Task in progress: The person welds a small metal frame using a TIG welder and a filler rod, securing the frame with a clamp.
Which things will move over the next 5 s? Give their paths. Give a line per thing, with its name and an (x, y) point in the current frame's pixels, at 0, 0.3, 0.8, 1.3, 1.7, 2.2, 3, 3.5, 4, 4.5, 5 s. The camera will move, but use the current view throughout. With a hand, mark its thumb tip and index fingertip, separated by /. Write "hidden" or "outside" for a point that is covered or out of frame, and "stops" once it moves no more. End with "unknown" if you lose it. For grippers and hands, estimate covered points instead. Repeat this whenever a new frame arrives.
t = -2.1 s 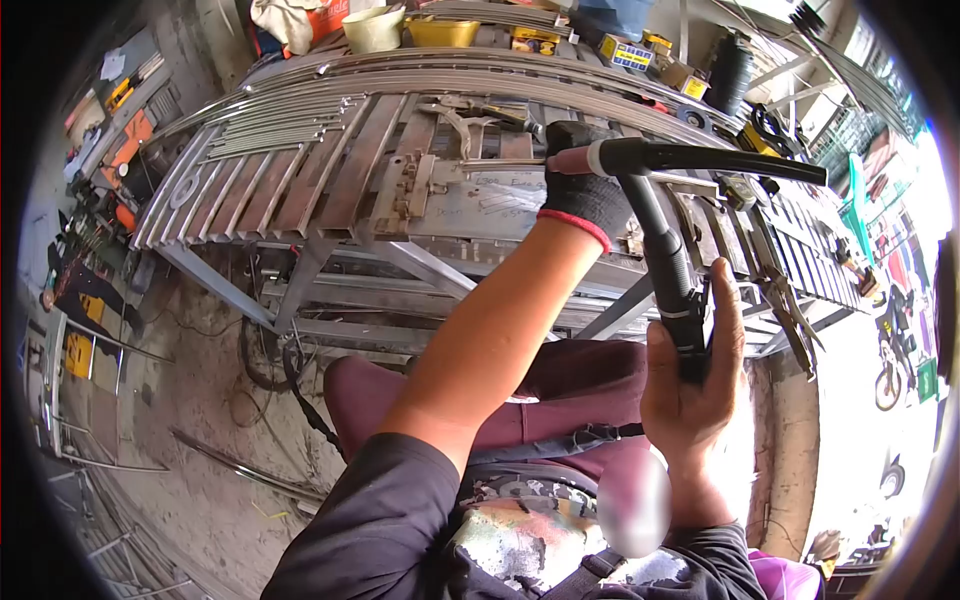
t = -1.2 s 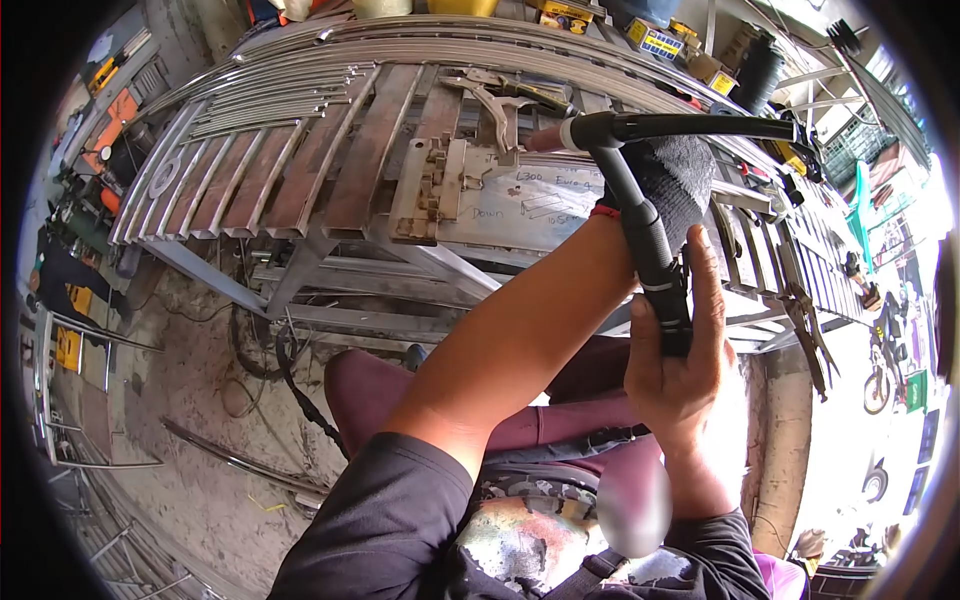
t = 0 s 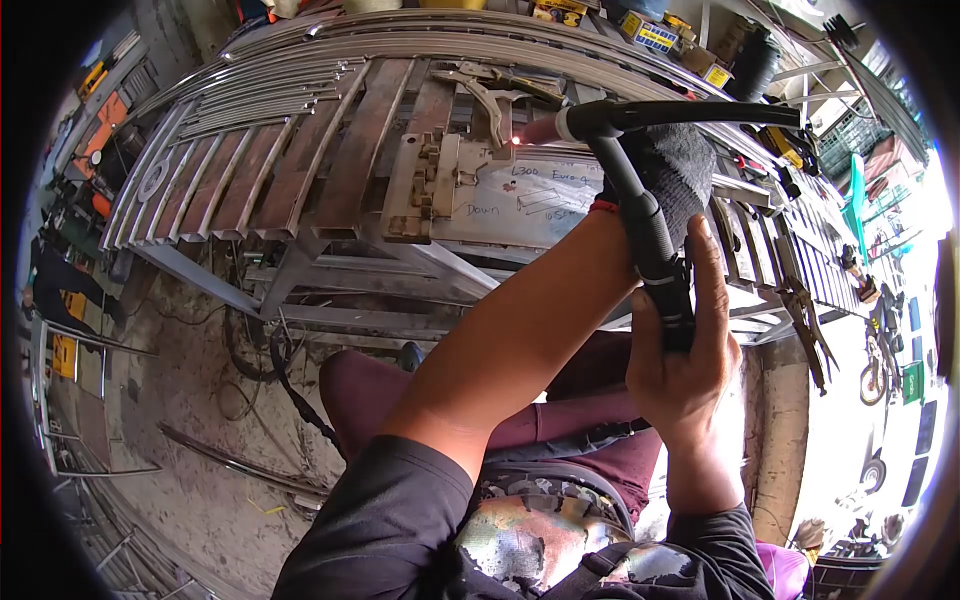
black TIG welding torch: (639, 213) (637, 211) (640, 215) (636, 213) (759, 235) (835, 321) (862, 360) (854, 347) (848, 346) (809, 303) (666, 233)
small metal frame with four rods: (588, 151) (589, 152) (587, 151) (587, 152) (598, 151) (625, 172) (631, 168) (639, 174) (602, 189) (599, 157) (579, 165)
left hand: (678, 182)/(663, 172) (681, 188)/(669, 170) (676, 177)/(665, 162) (693, 152)/(682, 139) (691, 161)/(679, 149) (667, 201)/(655, 190) (684, 203)/(666, 219) (653, 208)/(636, 199) (640, 215)/(626, 202) (646, 168)/(636, 160) (662, 200)/(651, 180)
right hand: (648, 296)/(699, 223) (647, 297)/(692, 220) (645, 296)/(699, 225) (648, 300)/(679, 228) (716, 318)/(826, 303) (798, 378)/(865, 381) (818, 403)/(877, 407) (813, 391)/(872, 396) (809, 391)/(869, 392) (777, 381)/(836, 340) (666, 325)/(721, 255)

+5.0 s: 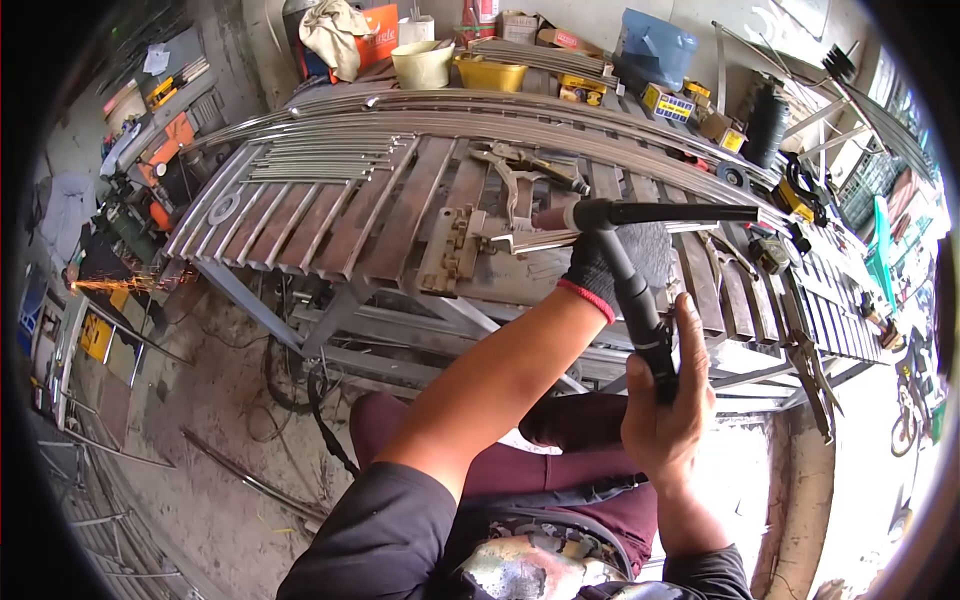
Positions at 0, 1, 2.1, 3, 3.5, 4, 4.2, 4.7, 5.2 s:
black TIG welding torch: (631, 288) (596, 278) stops
left hand: (655, 265)/(648, 248) (651, 243)/(640, 233) (661, 228)/(648, 222) (661, 226)/(652, 215) (661, 224)/(647, 219) stops
right hand: (634, 364)/(681, 304) (604, 341)/(640, 287) (602, 338)/(640, 284) (599, 341)/(625, 282) (601, 343)/(641, 284) (601, 344)/(629, 283) (601, 343)/(635, 283) (601, 341)/(637, 279) (601, 341)/(659, 281)

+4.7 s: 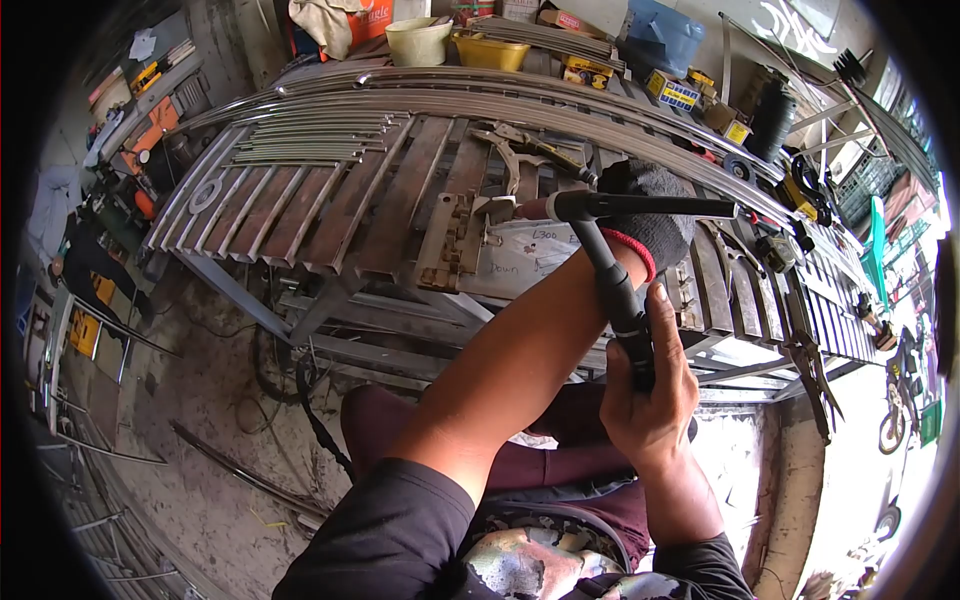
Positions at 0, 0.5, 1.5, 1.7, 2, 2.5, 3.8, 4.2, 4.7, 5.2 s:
black TIG welding torch: (610, 277) (613, 278) (803, 350) (806, 352) (816, 366) (699, 321) (642, 301) stops
small metal frame with four rods: (597, 216) (599, 216) (637, 218) (626, 219) (638, 198) (625, 237) (611, 240) stops
left hand: (675, 220)/(661, 211) (673, 223)/(660, 214) (646, 240)/(655, 173) (620, 240)/(627, 201) (656, 214)/(645, 197) (700, 236)/(686, 224) (690, 258)/(678, 251) (704, 247)/(696, 232) (692, 253)/(677, 243) (697, 246)/(688, 233)
right hand: (619, 346)/(666, 285) (620, 347)/(689, 288) (764, 418)/(843, 402) (769, 420)/(851, 413) (774, 431)/(848, 419) (688, 400)/(748, 347) (649, 371)/(694, 314) (652, 369)/(703, 314) (648, 373)/(692, 312) (650, 375)/(693, 316)

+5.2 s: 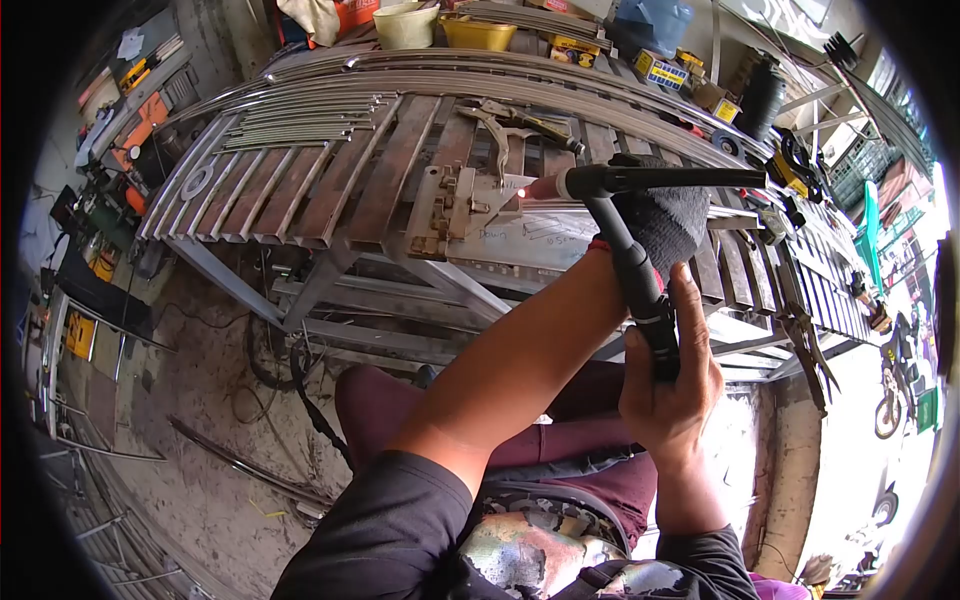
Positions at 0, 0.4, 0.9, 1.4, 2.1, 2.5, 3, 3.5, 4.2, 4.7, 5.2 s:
black TIG welding torch: (630, 256) (628, 259) (628, 261) (627, 261) (759, 431) (708, 470) hidden hidden hidden hidden hidden
small metal frame with four rods: (600, 207) (600, 208) (601, 209) (602, 209) (626, 202) (709, 137) (562, 261) (519, 389) (571, 274) (625, 265) (521, 316)
left hand: (684, 212)/(675, 199) (686, 213)/(676, 202) (685, 215)/(675, 205) (694, 209)/(685, 199) (667, 215)/(656, 210) (717, 141)/(684, 137) (560, 404)/(584, 338) (508, 540)/(537, 485) (547, 334)/(543, 245) (498, 440)/(517, 378) (458, 358)/(496, 349)
right hand: (640, 333)/(680, 270) (640, 339)/(669, 272) (636, 330)/(682, 268) (638, 335)/(693, 270) (748, 466)/(782, 444) (697, 500)/(733, 477) (638, 501)/(633, 505) (641, 477)/(647, 468) (637, 333)/(589, 233) (647, 283)/(605, 265) (538, 339)/(545, 341)

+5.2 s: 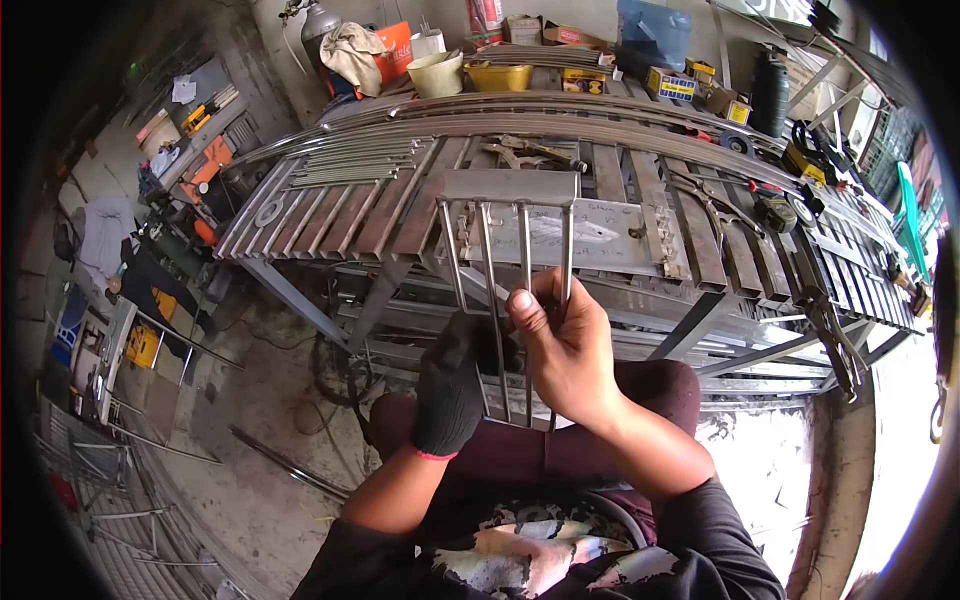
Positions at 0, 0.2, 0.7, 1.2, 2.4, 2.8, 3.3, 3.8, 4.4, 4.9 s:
small metal frame with four rods: (510, 292) (496, 298) (482, 303) (486, 307) (518, 254) (615, 190) (609, 219) (620, 215) stops
left hand: (461, 324)/(495, 322) (470, 313)/(500, 302) (480, 308)/(508, 302) (479, 313)/(504, 308) (483, 306)/(505, 307) (407, 216)/(399, 179) (413, 209)/(409, 184) (426, 208)/(404, 167) (427, 209)/(411, 189) (403, 226)/(417, 201)
right hand: (510, 300)/(522, 306) (465, 350)/(493, 307) (440, 359)/(483, 303) (441, 373)/(475, 313) (529, 291)/(546, 292) (586, 208)/(598, 174) (589, 233)/(597, 201) (716, 425)/(725, 448) (658, 482)/(660, 473) (779, 492)/(760, 490)

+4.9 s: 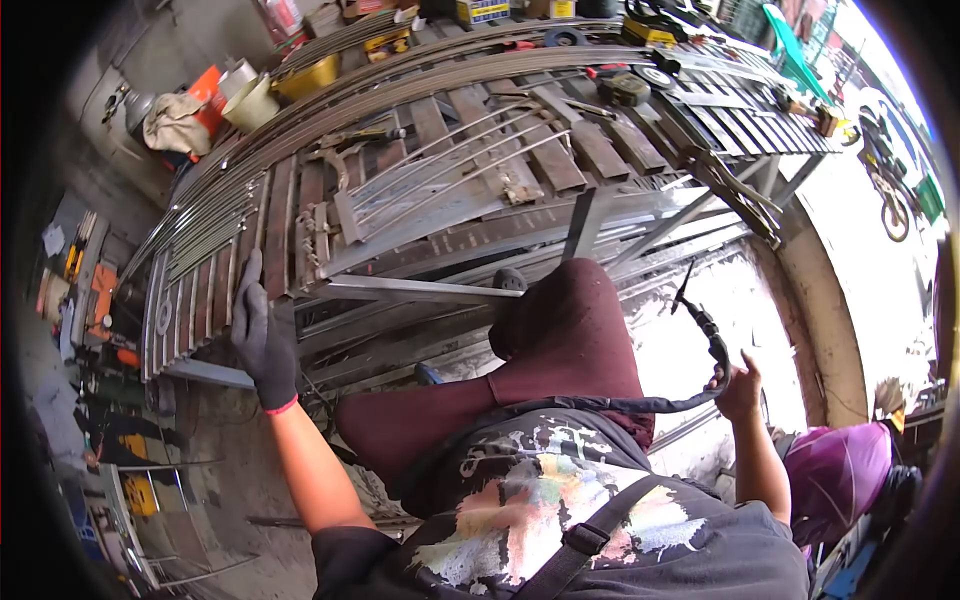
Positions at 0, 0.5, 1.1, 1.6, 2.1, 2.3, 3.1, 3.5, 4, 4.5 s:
black TIG welding torch: (702, 321) (825, 371) (925, 267) (390, 249) (442, 187) (416, 167) (372, 155) (310, 157) (377, 124) (455, 93)
left hand: (249, 287)/(253, 254) (249, 322)/(268, 264) (238, 396)/(236, 341) (233, 211)/(229, 173) (319, 277)/(344, 315) (311, 246)/(328, 266) (237, 265)/(309, 334) (301, 153)/(251, 117) (253, 156)/(272, 114) (128, 230)/(150, 158)
right hand: (741, 351)/(720, 355) (842, 382)/(822, 366) (879, 248)/(875, 223) (502, 450)/(420, 387) (477, 202)/(468, 127) (463, 204)/(470, 127) (448, 169)/(455, 127) (382, 181)/(382, 190) (436, 158)/(417, 201) (507, 137)/(459, 174)

